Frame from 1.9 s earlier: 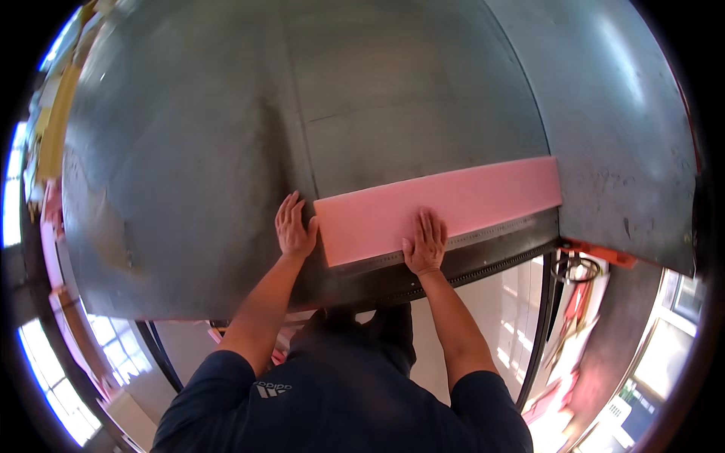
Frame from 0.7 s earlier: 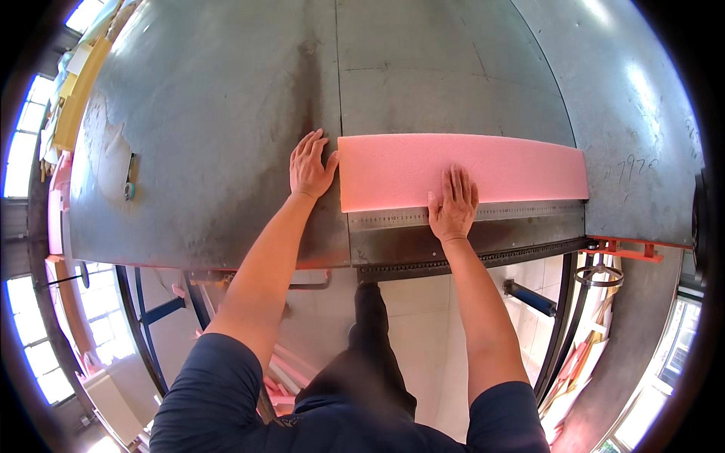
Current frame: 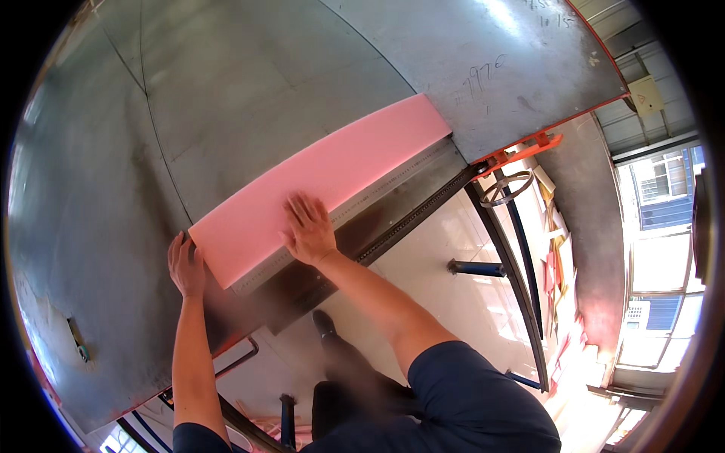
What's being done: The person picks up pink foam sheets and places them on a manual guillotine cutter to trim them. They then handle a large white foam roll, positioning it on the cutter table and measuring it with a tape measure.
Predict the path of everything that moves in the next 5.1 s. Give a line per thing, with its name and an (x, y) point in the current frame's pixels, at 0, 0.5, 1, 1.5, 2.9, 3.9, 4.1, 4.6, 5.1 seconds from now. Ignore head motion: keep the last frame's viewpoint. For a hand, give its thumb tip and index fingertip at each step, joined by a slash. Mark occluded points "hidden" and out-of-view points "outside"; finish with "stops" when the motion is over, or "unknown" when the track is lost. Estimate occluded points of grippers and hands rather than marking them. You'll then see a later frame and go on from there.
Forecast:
long pink foam sheet: (323, 181) (324, 194) (316, 193) (317, 192) (310, 201) (320, 196) (325, 201) (321, 203) (317, 205)
gray metal sliding cutter table: (142, 181) (135, 198) (135, 198) (135, 198) (166, 219) (154, 214) (158, 201) (156, 202) (155, 209)
left hand: (197, 250)/(190, 241) (203, 269)/(195, 261) (199, 269)/(197, 264) (202, 265)/(199, 260) (220, 257)/(217, 253) (216, 261)/(214, 258) (222, 262)/(220, 260) stops
right hand: (285, 232)/(288, 203) (291, 248)/(297, 220) (388, 164)/(387, 176) (387, 165)/(384, 175) (304, 242)/(300, 218) (300, 244)/(298, 221) (307, 243)/(304, 220) unknown

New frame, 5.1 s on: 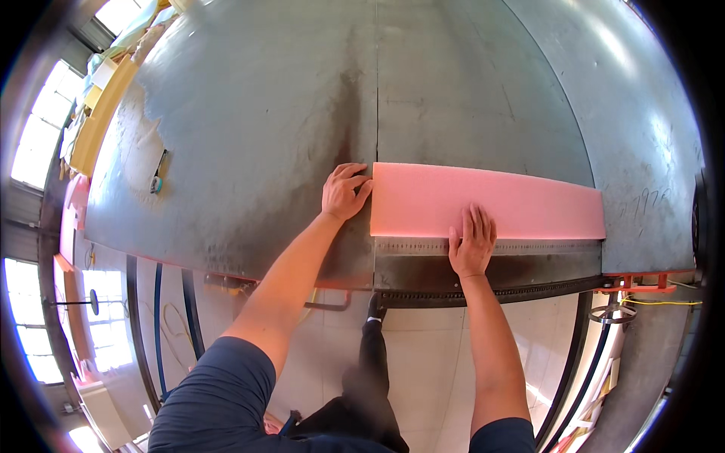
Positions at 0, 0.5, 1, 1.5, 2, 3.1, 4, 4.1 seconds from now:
long pink foam sheet: (492, 204) (490, 210) (491, 220) (494, 225) (501, 234) (493, 239) (478, 206) (480, 205)
thin pink foam offcut: hidden hidden hidden (355, 196) (352, 198) (320, 316) (244, 340) (223, 346)
gray metal sliding cutter table: (340, 96) (342, 106) (333, 120) (321, 113) (315, 109) (309, 111) (264, 106) (264, 106)
left hand: (370, 183)/(369, 179) (370, 184)/(368, 181) (366, 181)/(364, 176) (360, 181)/(360, 175) (346, 179)/(347, 177) (321, 320)/(314, 326) (242, 341)/(238, 336) (222, 346)/(217, 341)
right hand: (456, 228)/(469, 209) (456, 232)/(469, 214) (456, 233)/(470, 218) (453, 236)/(469, 221) (451, 240)/(466, 225) (452, 258)/(470, 238) (471, 223)/(482, 206) (472, 223)/(484, 206)

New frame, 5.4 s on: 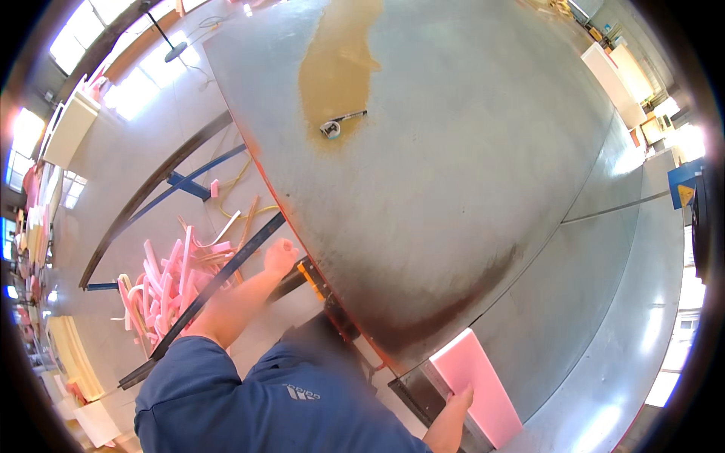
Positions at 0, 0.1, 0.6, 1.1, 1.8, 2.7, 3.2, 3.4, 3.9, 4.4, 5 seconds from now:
long pink foam sheet: (480, 388) (479, 385) (470, 390) (472, 388) (440, 394) (361, 329) (339, 349) (334, 350) (302, 395) (80, 412) outside
tape measure: (331, 129) (331, 129) (336, 122) (345, 112) (178, 338) (172, 349) (169, 353) (165, 356) (156, 372) hidden hidden
left hand: (298, 250)/(291, 247) (302, 225)/(293, 217) (341, 129)/(331, 116) (348, 113)/(341, 106) (177, 339)/(182, 343) (156, 363)/(159, 371) (168, 353)/(163, 357) (163, 357)/(158, 361) (157, 375)/(151, 375) (114, 420)/(113, 408) outside
right hand: (474, 382)/(469, 383) (473, 380)/(470, 379) (467, 395)/(463, 397) (475, 393)/(469, 396) (444, 416)/(446, 403) (381, 366)/(389, 349) (355, 382)/(361, 372) (351, 388)/(360, 380) (307, 409)/(308, 394) (113, 438)/(94, 419) outside/(149, 452)

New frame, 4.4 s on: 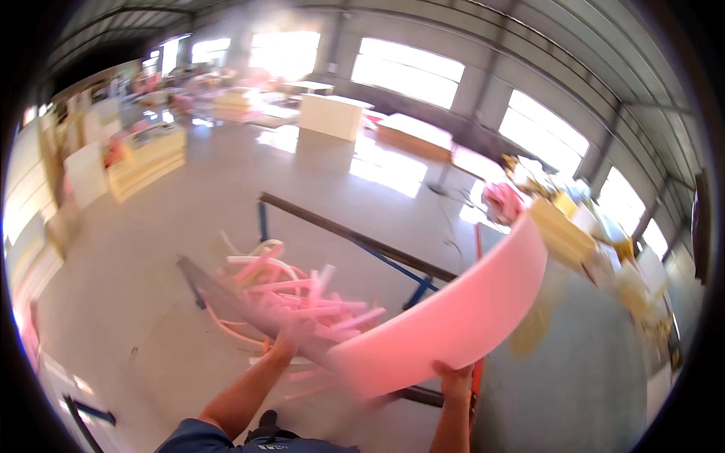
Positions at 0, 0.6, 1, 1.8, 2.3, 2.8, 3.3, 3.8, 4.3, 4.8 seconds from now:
long pink foam sheet: (459, 319) (101, 317) (86, 281) (116, 182) (161, 150) (181, 134) (212, 115) (220, 110) (248, 102) (266, 104)
left hand: (311, 326)/(311, 320) (86, 324)/(89, 316) (72, 286)/(75, 283) (101, 184)/(104, 183) (146, 150)/(146, 150) (168, 135)/(168, 136) (206, 114)/(206, 114) (212, 110)/(211, 111) (245, 103)/(246, 104) (257, 104)/(257, 104)
right hand: (439, 361)/(455, 337) (177, 348)/(172, 334) (154, 301)/(151, 288) (166, 191)/(172, 187) (198, 157)/(207, 156) (213, 135)/(220, 135) (242, 124)/(247, 126) (247, 115)/(250, 117) (268, 107)/(275, 106) (271, 105)/(273, 105)

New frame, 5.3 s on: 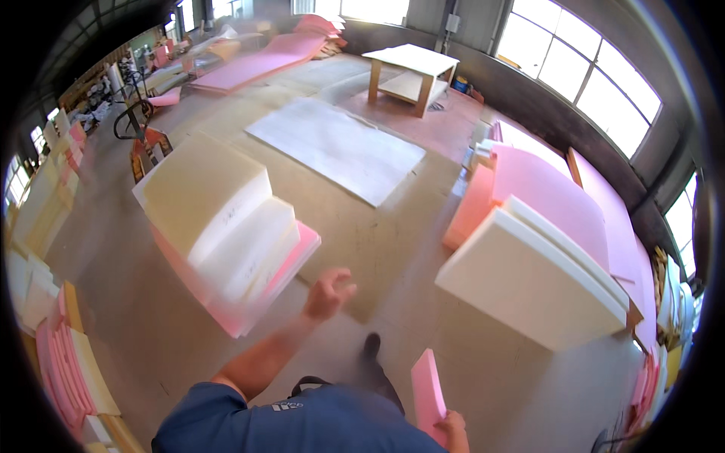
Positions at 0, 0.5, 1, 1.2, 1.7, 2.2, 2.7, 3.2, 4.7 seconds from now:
long pink foam sheet: (431, 402) (417, 216) (416, 177) (393, 146) (360, 97) (346, 84) (326, 53) (305, 29) (329, 12)
left hand: (352, 291)/(346, 279) (297, 206)/(291, 202) (330, 101)/(326, 100) (308, 113)/(304, 113) (258, 153)/(255, 158) (301, 74)/(299, 75) (302, 62)/(300, 63) (308, 34)/(308, 36) (323, 12)/(322, 13)
right hand: (435, 426)/(444, 417) (431, 227)/(437, 224) (421, 183)/(427, 183) (396, 149)/(401, 150) (364, 96)/(369, 97) (349, 86)/(354, 86) (328, 55)/(331, 55) (316, 32)/(318, 32) (340, 20)/(340, 20)

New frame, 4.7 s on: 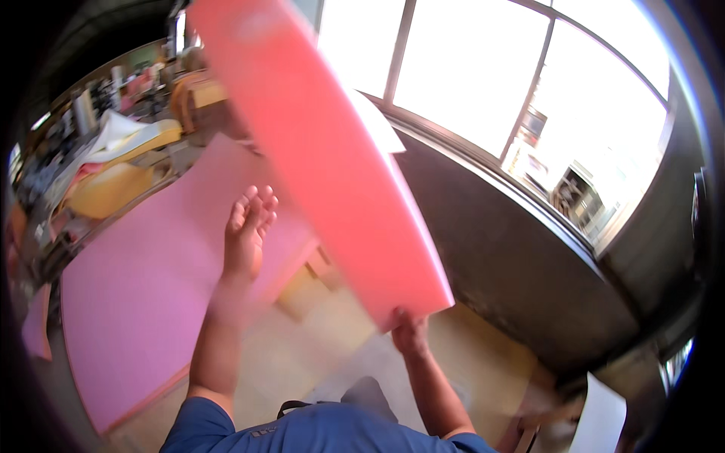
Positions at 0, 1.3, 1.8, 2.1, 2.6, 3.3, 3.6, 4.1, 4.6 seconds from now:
left hand: (255, 208)/(258, 194) (295, 430)/(297, 439) outside outside unknown
right hand: (404, 308)/(408, 289) (335, 302)/(333, 304) (319, 335)/(317, 329) (283, 395)/(286, 395) outside unknown

